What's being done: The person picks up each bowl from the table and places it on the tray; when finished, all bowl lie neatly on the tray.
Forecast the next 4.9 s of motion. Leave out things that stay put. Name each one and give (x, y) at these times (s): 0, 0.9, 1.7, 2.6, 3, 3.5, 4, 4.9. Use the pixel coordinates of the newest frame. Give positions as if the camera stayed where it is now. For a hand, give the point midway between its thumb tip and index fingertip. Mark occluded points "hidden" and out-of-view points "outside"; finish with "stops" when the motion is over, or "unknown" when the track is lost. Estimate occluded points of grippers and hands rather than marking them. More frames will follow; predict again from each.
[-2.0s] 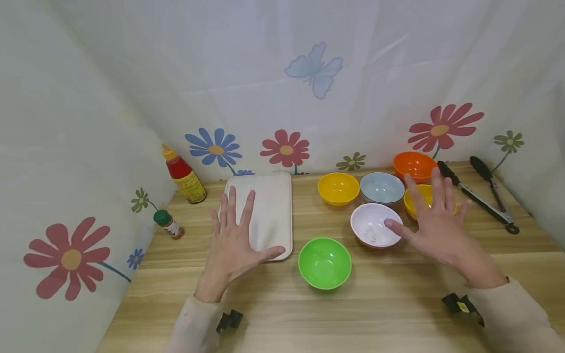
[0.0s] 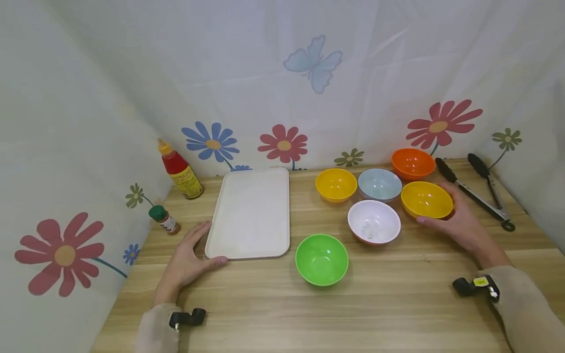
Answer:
yellow plastic bowl: (426, 201) (427, 201) (421, 182) (359, 151) (330, 148) (289, 139) (267, 140) (245, 150)
right hand: (418, 198) (421, 198) (414, 179) (354, 151) (327, 147) (287, 140) (266, 141) (245, 150)

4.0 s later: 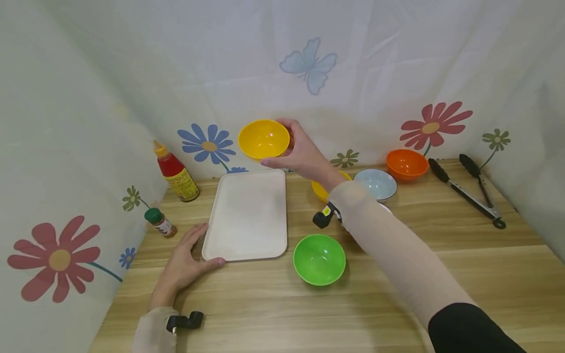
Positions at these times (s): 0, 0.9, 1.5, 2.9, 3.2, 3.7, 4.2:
yellow plastic bowl: (264, 141) (242, 152) (232, 162) (233, 185) (233, 188) (229, 183) (228, 181)
right hand: (263, 142) (242, 152) (233, 162) (234, 183) (235, 185) (241, 182) (241, 181)

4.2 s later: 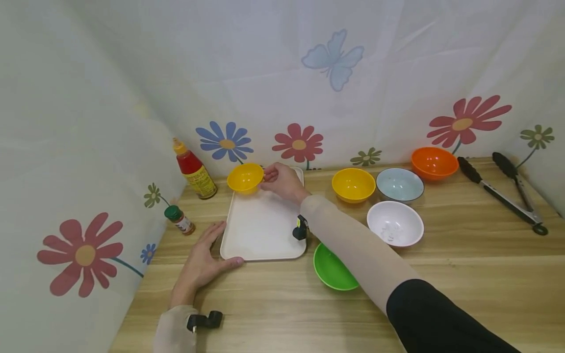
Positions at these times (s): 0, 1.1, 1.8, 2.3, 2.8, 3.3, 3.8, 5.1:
right hand: (258, 180) (252, 168) (261, 139) (295, 129) (349, 133) (408, 157) (411, 201) (392, 222)

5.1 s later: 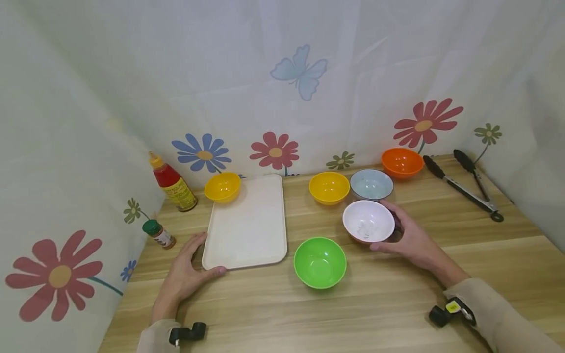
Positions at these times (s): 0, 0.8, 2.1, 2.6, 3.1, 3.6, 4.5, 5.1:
orange bowl with white interior: (368, 223) (368, 225) (321, 172) (299, 163) (278, 159) (264, 163) (258, 179) (258, 181)
right hand: (367, 220) (366, 222) (323, 171) (300, 164) (280, 160) (266, 163) (259, 179) (259, 182)

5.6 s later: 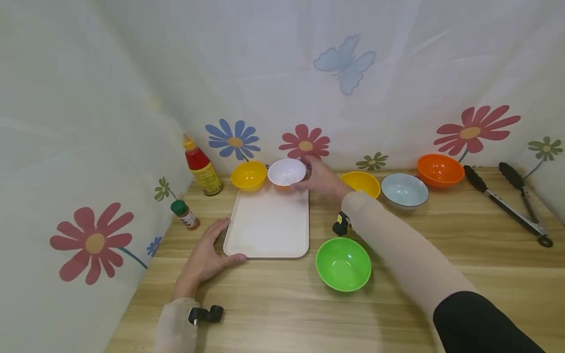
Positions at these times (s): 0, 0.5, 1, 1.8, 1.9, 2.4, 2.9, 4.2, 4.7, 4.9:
green plastic bowl: (343, 265) (343, 265) (343, 265) (343, 265) (343, 265) (343, 265) (343, 264) (338, 255) (321, 236) (307, 228)
right hand: (289, 171) (301, 152) (318, 140) (345, 197) (346, 209) (340, 250) (340, 259) (338, 252) (320, 233) (307, 225)

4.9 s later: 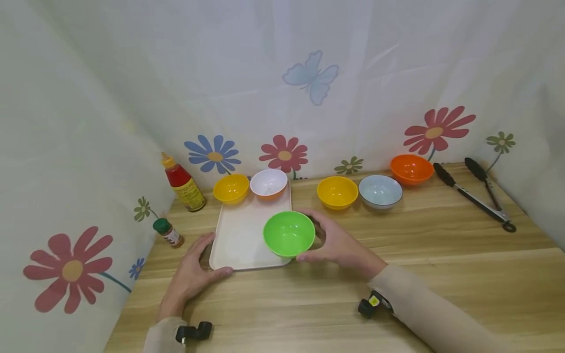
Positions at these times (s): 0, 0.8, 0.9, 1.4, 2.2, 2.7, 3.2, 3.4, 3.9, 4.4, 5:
green plastic bowl: (290, 233) (256, 214) (253, 211) (242, 212) (230, 217) stops
right hand: (289, 231) (258, 212) (256, 210) (244, 210) (232, 216) (232, 218) (232, 218) (232, 217) (243, 205) (268, 178) (330, 148)

